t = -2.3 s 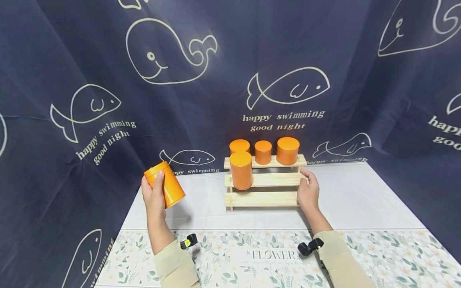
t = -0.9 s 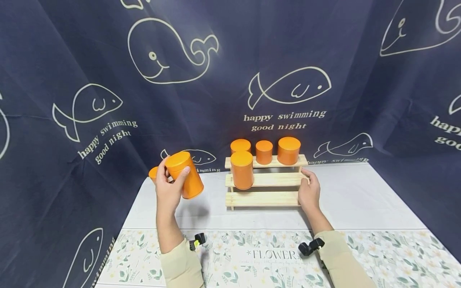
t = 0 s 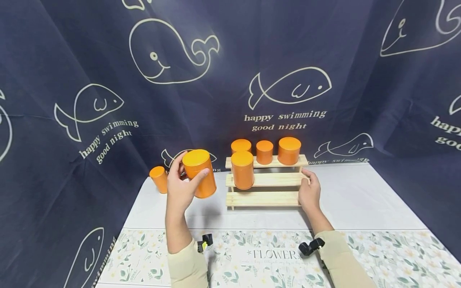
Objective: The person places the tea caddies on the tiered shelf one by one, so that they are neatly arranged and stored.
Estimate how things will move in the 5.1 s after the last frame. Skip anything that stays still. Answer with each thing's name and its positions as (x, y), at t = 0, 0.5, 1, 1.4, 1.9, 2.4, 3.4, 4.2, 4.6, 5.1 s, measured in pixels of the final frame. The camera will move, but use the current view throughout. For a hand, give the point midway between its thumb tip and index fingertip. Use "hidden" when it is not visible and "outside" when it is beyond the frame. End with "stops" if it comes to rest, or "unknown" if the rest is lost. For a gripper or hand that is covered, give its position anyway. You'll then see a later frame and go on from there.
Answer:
large orange tea caddy: (200, 174) (209, 173) (217, 174) (225, 174) (239, 176) (255, 178) (272, 179) (272, 172) stops
left hand: (201, 161) (211, 162) (220, 163) (227, 165) (244, 165) (262, 169) (280, 171) (283, 166) (282, 162) (283, 162)

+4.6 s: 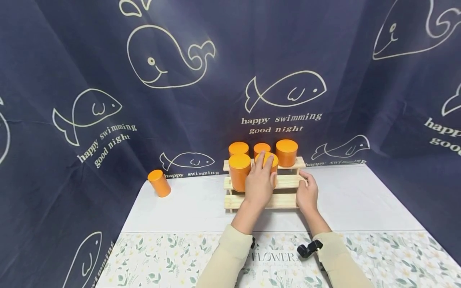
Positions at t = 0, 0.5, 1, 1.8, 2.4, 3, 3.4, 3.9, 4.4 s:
left hand: (279, 164) (280, 164) (279, 160) (277, 161) (280, 162) (273, 163) (257, 159) (233, 158) (219, 157)

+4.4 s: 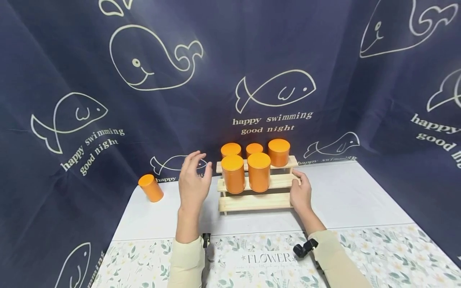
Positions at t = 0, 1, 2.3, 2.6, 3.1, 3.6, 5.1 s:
slim orange tea caddy: (151, 188) hidden (150, 186) (152, 187) (153, 188) (155, 182) (171, 167)
left hand: (211, 159) (165, 163) (156, 181) (155, 184) (153, 184) (151, 178) (170, 160)

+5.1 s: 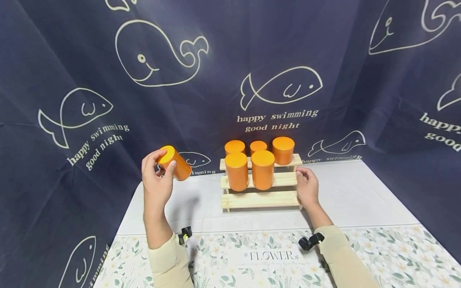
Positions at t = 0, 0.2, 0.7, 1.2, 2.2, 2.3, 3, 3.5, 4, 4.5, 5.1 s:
slim orange tea caddy: (175, 163) (178, 163) (184, 162) (192, 162) (213, 164) (215, 165) (232, 169) (243, 172) (256, 175) (272, 180) (284, 183)
left hand: (174, 157) (176, 156) (184, 155) (193, 156) (216, 158) (219, 159) (235, 164) (247, 168) (262, 173) (279, 180) (294, 183)

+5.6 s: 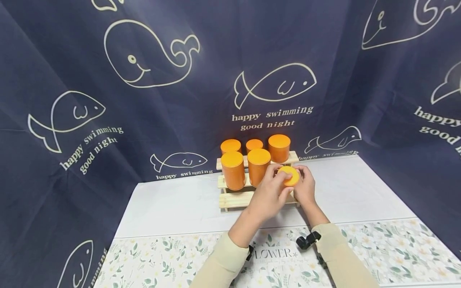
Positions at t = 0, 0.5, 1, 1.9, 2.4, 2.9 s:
slim orange tea caddy: (287, 182) (288, 180) (289, 172) (288, 166) stops
left hand: (297, 184) (297, 180) (297, 171) (296, 163) (294, 162) (305, 173)

